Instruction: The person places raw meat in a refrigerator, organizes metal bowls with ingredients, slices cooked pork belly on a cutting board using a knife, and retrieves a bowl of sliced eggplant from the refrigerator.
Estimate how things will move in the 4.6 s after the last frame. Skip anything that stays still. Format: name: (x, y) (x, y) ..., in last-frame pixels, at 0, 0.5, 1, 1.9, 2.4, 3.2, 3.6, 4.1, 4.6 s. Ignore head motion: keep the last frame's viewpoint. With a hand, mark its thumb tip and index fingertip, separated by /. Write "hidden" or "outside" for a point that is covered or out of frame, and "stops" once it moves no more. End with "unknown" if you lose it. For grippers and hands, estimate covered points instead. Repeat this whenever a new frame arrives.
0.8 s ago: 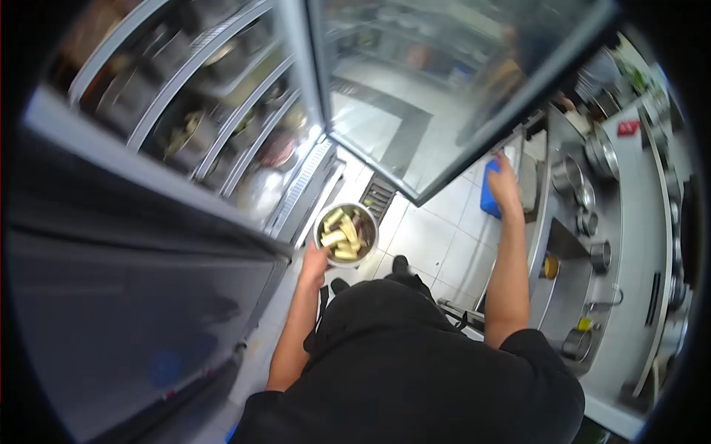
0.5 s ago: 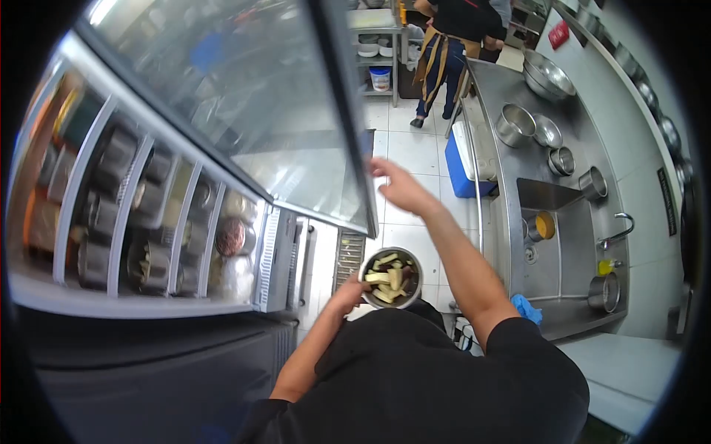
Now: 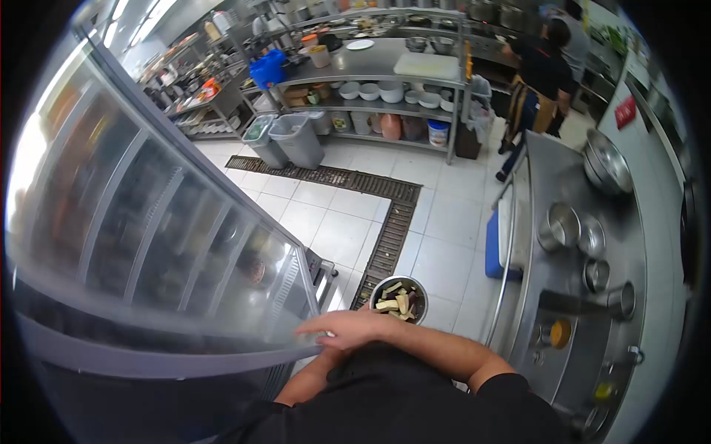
metal bowl of sliced eggplant: (399, 302) (351, 218) (331, 141) (260, 115) (229, 113) (189, 115) (185, 109) (184, 106) (185, 112)
glass refrigerator door: (172, 233) (176, 210) (176, 210) hidden hidden hidden hidden hidden hidden
left hand: (378, 319)/(383, 303) (339, 228)/(342, 220) (320, 147)/(322, 144) (230, 135)/(232, 140) (227, 177)/(231, 181) (180, 132)/(183, 135) (181, 113)/(182, 115) (180, 109)/(182, 110) (185, 112)/(185, 114)
right hand: (324, 340)/(299, 330) (367, 199)/(365, 187) (343, 138)/(345, 139) (266, 111)/(266, 111) (234, 110)/(234, 110) (193, 111)/(194, 113) (188, 102)/(190, 104) (220, 82)/(221, 84) (297, 61)/(299, 61)

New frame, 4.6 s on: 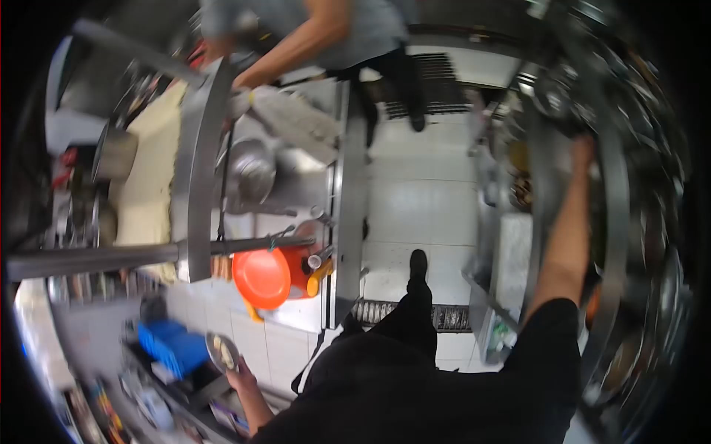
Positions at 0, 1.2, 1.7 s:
metal bowl of sliced eggplant: (222, 353) (230, 355) (213, 335)
right hand: (578, 136)/(579, 136) (584, 115)/(588, 116) (436, 269)/(439, 256)

